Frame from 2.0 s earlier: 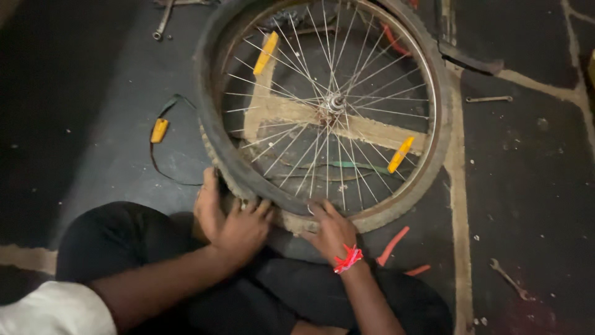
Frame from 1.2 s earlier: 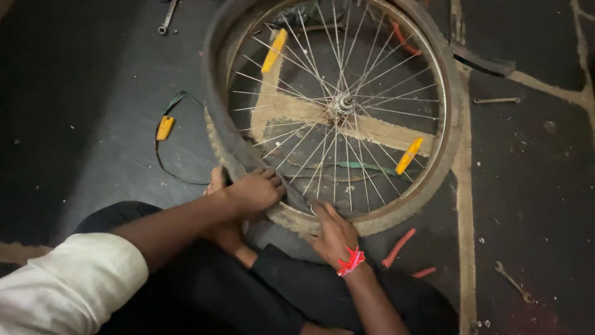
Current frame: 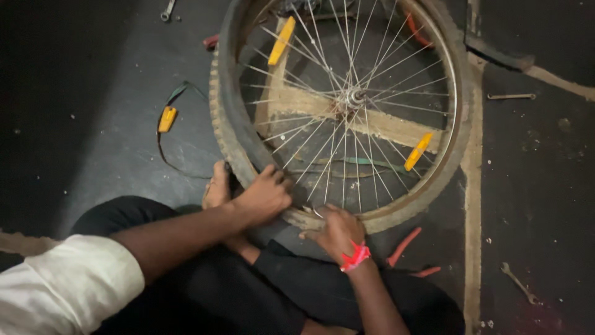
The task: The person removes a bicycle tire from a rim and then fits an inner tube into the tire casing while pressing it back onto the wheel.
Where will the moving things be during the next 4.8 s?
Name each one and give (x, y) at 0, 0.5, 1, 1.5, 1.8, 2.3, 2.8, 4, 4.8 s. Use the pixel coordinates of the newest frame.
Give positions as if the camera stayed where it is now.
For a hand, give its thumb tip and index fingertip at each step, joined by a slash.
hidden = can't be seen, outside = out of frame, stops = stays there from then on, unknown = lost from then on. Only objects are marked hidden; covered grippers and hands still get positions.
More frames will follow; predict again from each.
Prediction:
small metal wrench: (319, 213) (350, 220) (338, 211) (320, 207) (325, 210) (322, 216) (351, 214) hidden hidden
left hand: (277, 206)/(277, 201) (289, 218)/(306, 198) (300, 218)/(308, 205) (272, 193)/(280, 181) (300, 219)/(306, 208) (297, 221)/(303, 205) (283, 212)/(284, 190) (286, 213)/(295, 202) (302, 228)/(319, 205)
right hand: (304, 237)/(316, 216) (341, 239)/(343, 217) (317, 232)/(330, 199) (304, 226)/(317, 195) (313, 229)/(322, 204) (308, 231)/(323, 210) (339, 235)/(346, 216) (293, 235)/(310, 221) (324, 197)/(323, 185)

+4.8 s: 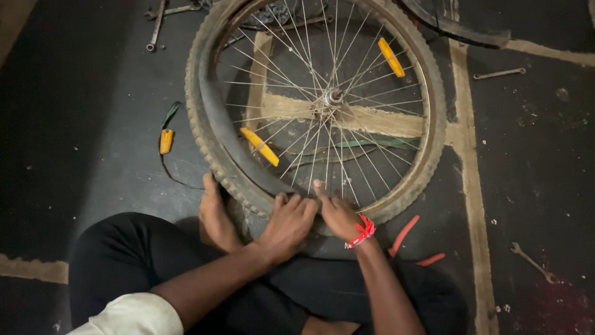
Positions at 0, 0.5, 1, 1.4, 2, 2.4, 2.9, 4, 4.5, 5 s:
gray rubber inner tube: (229, 141) (235, 139) (242, 163) (235, 164) (236, 165) (241, 163) (240, 164) (243, 163) (235, 165) (241, 162)
small metal wrench: hidden hidden (370, 201) (335, 208) (336, 203) (328, 210) (327, 202) (311, 209) stops
left hand: (302, 234)/(314, 210) (272, 213)/(290, 196) (282, 227)/(285, 198) (275, 224)/(285, 207) (279, 227)/(290, 208) (280, 226)/(288, 209) (298, 239)/(298, 209) (234, 185)/(243, 174) (265, 206)/(269, 198) (289, 227)/(289, 205)
right hand: (322, 199)/(321, 186) (320, 196)/(335, 218) (345, 206)/(355, 205) (320, 204)/(333, 213) (315, 212)/(328, 206) (315, 212)/(338, 225) (304, 199)/(317, 203) (305, 213)/(298, 200) (312, 211)/(299, 204) (310, 208)/(300, 201)

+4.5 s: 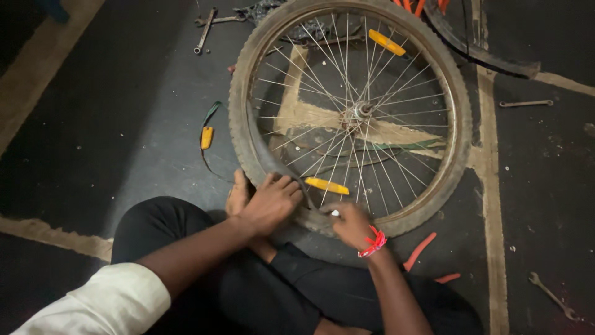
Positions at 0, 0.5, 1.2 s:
gray rubber inner tube: (268, 162) (274, 160) (288, 180)
left hand: (290, 204)/(295, 197) (311, 227)/(314, 207) (292, 208)/(299, 195)

